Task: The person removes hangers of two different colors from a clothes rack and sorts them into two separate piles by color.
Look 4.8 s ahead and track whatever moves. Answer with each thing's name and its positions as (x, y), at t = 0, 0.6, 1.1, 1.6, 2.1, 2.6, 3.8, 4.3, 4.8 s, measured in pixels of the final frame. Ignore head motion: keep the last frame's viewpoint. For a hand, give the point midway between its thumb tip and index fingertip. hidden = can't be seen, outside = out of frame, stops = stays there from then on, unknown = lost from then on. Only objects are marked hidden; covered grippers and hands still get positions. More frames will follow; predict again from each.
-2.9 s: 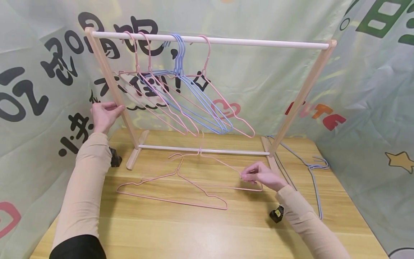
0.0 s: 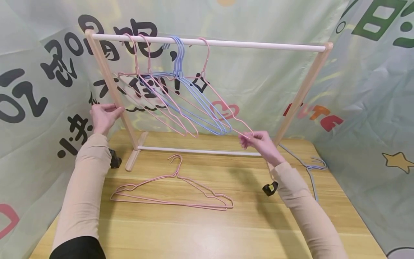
pink wire hanger: (204, 96) (204, 97) (204, 97) (203, 96) (203, 94) (206, 94) (215, 97) (222, 106) (225, 127)
right hand: (243, 138) (240, 119) (236, 121) (238, 121) (238, 118) (241, 116) (252, 120) (258, 131) (261, 149)

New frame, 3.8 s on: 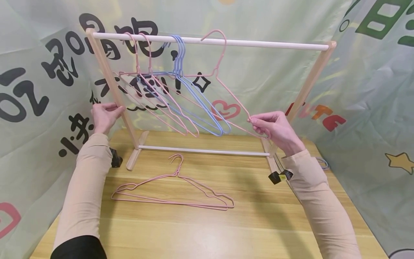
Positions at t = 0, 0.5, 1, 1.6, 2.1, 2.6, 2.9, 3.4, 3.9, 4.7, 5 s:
pink wire hanger: (216, 96) (224, 105) (226, 127) (222, 150) (214, 165) (203, 175) (194, 179) (184, 187) (181, 189) stops
right hand: (254, 120) (259, 131) (262, 149) (257, 168) (250, 179) (240, 186) (233, 190) (224, 193) (222, 195) (228, 172) (233, 142)

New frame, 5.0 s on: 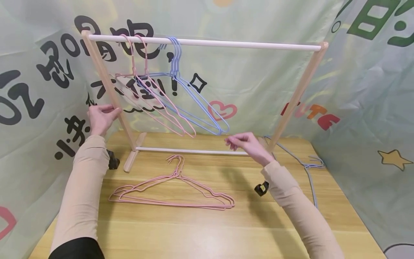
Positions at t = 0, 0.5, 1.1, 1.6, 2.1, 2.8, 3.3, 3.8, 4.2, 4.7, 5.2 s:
blue wire hanger: (181, 96) (181, 96) (182, 96) (184, 90) (189, 89) (198, 99) (208, 121) (222, 139) (237, 142) (262, 138) (294, 130)
right hand: (230, 142) (223, 117) (221, 118) (222, 118) (226, 118) (234, 131) (244, 150) (259, 168) (273, 176) (289, 181) (306, 181)

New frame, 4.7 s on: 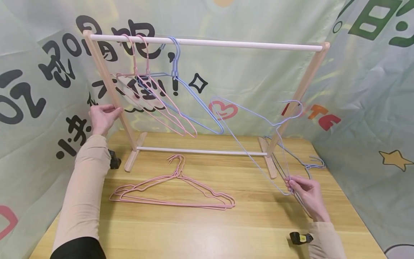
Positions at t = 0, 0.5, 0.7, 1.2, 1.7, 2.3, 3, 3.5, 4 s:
blue wire hanger: (263, 138) (295, 130) (312, 129) (323, 134) (309, 148) (300, 170) (297, 175) stops
right hand: (290, 181) (307, 181) (313, 181) (320, 181) (319, 187) (322, 200) (318, 202) (295, 169) (232, 126)

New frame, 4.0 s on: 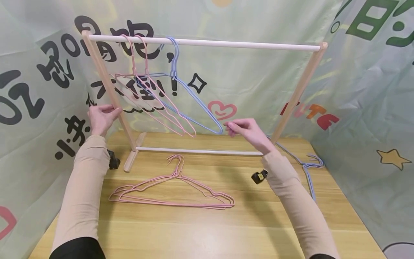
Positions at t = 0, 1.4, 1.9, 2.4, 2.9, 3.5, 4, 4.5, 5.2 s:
blue wire hanger: (177, 96) (180, 96) (184, 93) (189, 91) (196, 94) (207, 110) (220, 125) (239, 129) (272, 123)
right hand: (231, 126) (220, 116) (222, 117) (225, 120) (230, 126) (241, 139) (253, 156) (270, 165) (289, 168)

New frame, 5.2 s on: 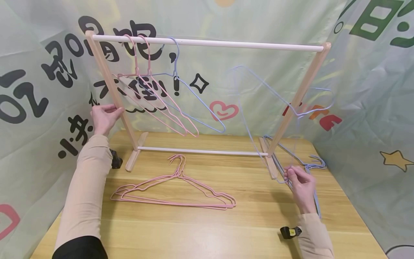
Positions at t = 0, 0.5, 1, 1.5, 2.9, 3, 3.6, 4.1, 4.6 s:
blue wire hanger: (274, 124) (311, 125) (324, 134) (310, 149) (298, 174) stops
right hand: (291, 169) (308, 174) (318, 179) (320, 187) (323, 194) (316, 189) (256, 150) (234, 129) (223, 124)

